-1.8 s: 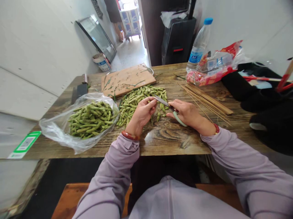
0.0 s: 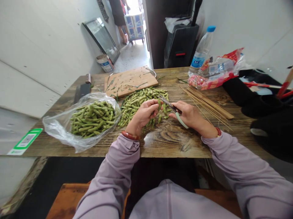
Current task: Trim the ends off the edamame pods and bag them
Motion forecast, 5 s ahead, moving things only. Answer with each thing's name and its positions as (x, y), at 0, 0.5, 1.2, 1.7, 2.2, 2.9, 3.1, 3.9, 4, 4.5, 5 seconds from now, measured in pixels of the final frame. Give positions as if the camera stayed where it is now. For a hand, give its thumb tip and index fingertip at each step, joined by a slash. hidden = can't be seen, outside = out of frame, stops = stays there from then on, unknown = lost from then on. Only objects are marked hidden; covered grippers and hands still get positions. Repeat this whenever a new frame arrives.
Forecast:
left hand: (162, 106)/(161, 106) (164, 106)/(161, 107) (167, 106)/(167, 108) (170, 109)/(169, 111) (169, 109)/(168, 110) (162, 105)/(160, 105) (162, 104)/(158, 104) (163, 104)/(158, 105) (160, 102)/(156, 104) (162, 114)/(159, 116) (163, 114)/(161, 114)

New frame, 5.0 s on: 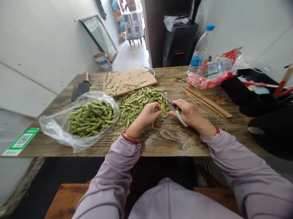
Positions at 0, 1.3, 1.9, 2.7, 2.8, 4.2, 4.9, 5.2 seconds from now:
scissors with pale green handles: (175, 107) (172, 108) (172, 109) (173, 109) (172, 109) (171, 113) (173, 108) (172, 108)
left hand: (162, 113)/(160, 113) (160, 102)/(157, 105) (163, 106)/(161, 103) (163, 104)/(159, 106) (164, 106)/(161, 106) (167, 111)/(168, 110) (160, 103)/(157, 103) (163, 105)/(161, 105)
right hand: (169, 112)/(170, 105) (168, 115)/(169, 107) (168, 115)/(168, 107) (168, 116)/(168, 108) (168, 116)/(168, 108) (167, 119)/(167, 111) (168, 115)/(168, 105) (166, 117)/(167, 105)

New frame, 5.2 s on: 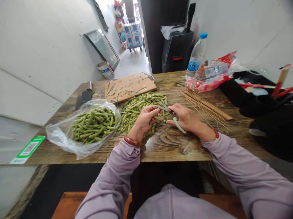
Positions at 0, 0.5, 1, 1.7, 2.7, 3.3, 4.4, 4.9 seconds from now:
scissors with pale green handles: (172, 113) (172, 114) (176, 108) (176, 104) (165, 143) (168, 118) (169, 142) (165, 140)
left hand: (162, 110)/(160, 110) (160, 108)/(157, 110) (162, 107)/(160, 110) (166, 113)/(163, 114) (148, 136)/(151, 133) (149, 136)/(149, 136) (151, 141)/(154, 139) (154, 141)/(157, 140)
right hand: (166, 122)/(166, 110) (167, 121)/(168, 113) (170, 114)/(171, 106) (172, 109)/(173, 101) (159, 140)/(156, 134) (158, 120)/(155, 110) (165, 152)/(163, 137) (159, 148)/(161, 136)

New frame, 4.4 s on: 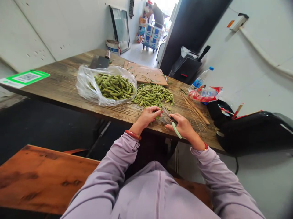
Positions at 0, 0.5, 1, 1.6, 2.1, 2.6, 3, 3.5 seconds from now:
scissors with pale green handles: (171, 120) (168, 119) (169, 120) (170, 119) (166, 118) (165, 118) (165, 117) (170, 116)
left hand: (164, 112)/(163, 114) (164, 113)/(164, 115) (164, 116)/(163, 119) (158, 106)/(153, 107) (159, 107)/(155, 108) stops
right hand: (166, 126)/(167, 116) (163, 122)/(165, 116) (165, 125)/(167, 118) (166, 124)/(168, 116) (161, 122)/(164, 113) (158, 122)/(162, 112) (159, 120)/(162, 111) (167, 118)/(169, 112)

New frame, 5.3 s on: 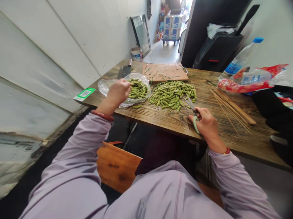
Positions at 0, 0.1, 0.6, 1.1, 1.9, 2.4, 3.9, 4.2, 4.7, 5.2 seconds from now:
scissors with pale green handles: (195, 113) (195, 113) (194, 113) (194, 113) (199, 107) (198, 108) (207, 109) (238, 111) (247, 115) (243, 120)
clear plastic bag of edamame: (130, 89) (130, 89) (130, 89) (125, 88) stops
loose pile of edamame pods: (172, 94) (172, 94) (172, 94) (172, 94) (167, 91) (165, 95) (167, 91) stops
bunch of thin bamboo skewers: (229, 112) (229, 112) (229, 112) (229, 112) (229, 112) (229, 112) (229, 112) (229, 112) (229, 112) (231, 100)
left hand: (132, 89)/(133, 90) (140, 100)/(140, 102) (138, 106)/(139, 105) (144, 98)/(145, 92) (195, 90)/(195, 85) (182, 94)/(181, 92) (180, 115)/(181, 105) (192, 138)/(199, 125) (210, 122)/(213, 111) (221, 110)/(221, 102)
right hand: (191, 115)/(194, 109) (191, 116)/(193, 109) (191, 116)/(193, 109) (190, 115)/(192, 109) (194, 110)/(199, 102) (192, 110)/(198, 103) (201, 107)/(207, 102) (230, 106)/(231, 104) (243, 108)/(240, 108) (244, 113)/(238, 112)

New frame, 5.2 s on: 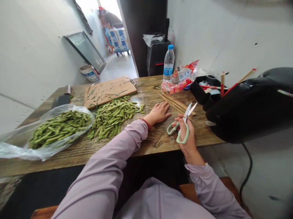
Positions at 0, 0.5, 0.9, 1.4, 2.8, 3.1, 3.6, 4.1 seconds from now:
scissors with pale green handles: (183, 123) (183, 122) (184, 123) (182, 126) (153, 114) (137, 112) (145, 109) (148, 102)
loose pile of edamame pods: (112, 117) (112, 117) (112, 117) (111, 120) (118, 114) (115, 115) (117, 113) (117, 113)
left hand: (172, 115)/(171, 106) (163, 101)/(158, 95) (162, 128)/(159, 116) (141, 131)/(139, 121) (114, 134)/(110, 127) (119, 133)/(113, 126) (111, 138)/(113, 137) (124, 122)/(125, 119)
right hand: (180, 118)/(179, 116) (179, 119)/(178, 117) (180, 120)/(179, 118) (179, 122)/(179, 119) (145, 108)/(149, 112) (128, 107)/(133, 110) (138, 106)/(139, 109) (142, 102)/(142, 100)

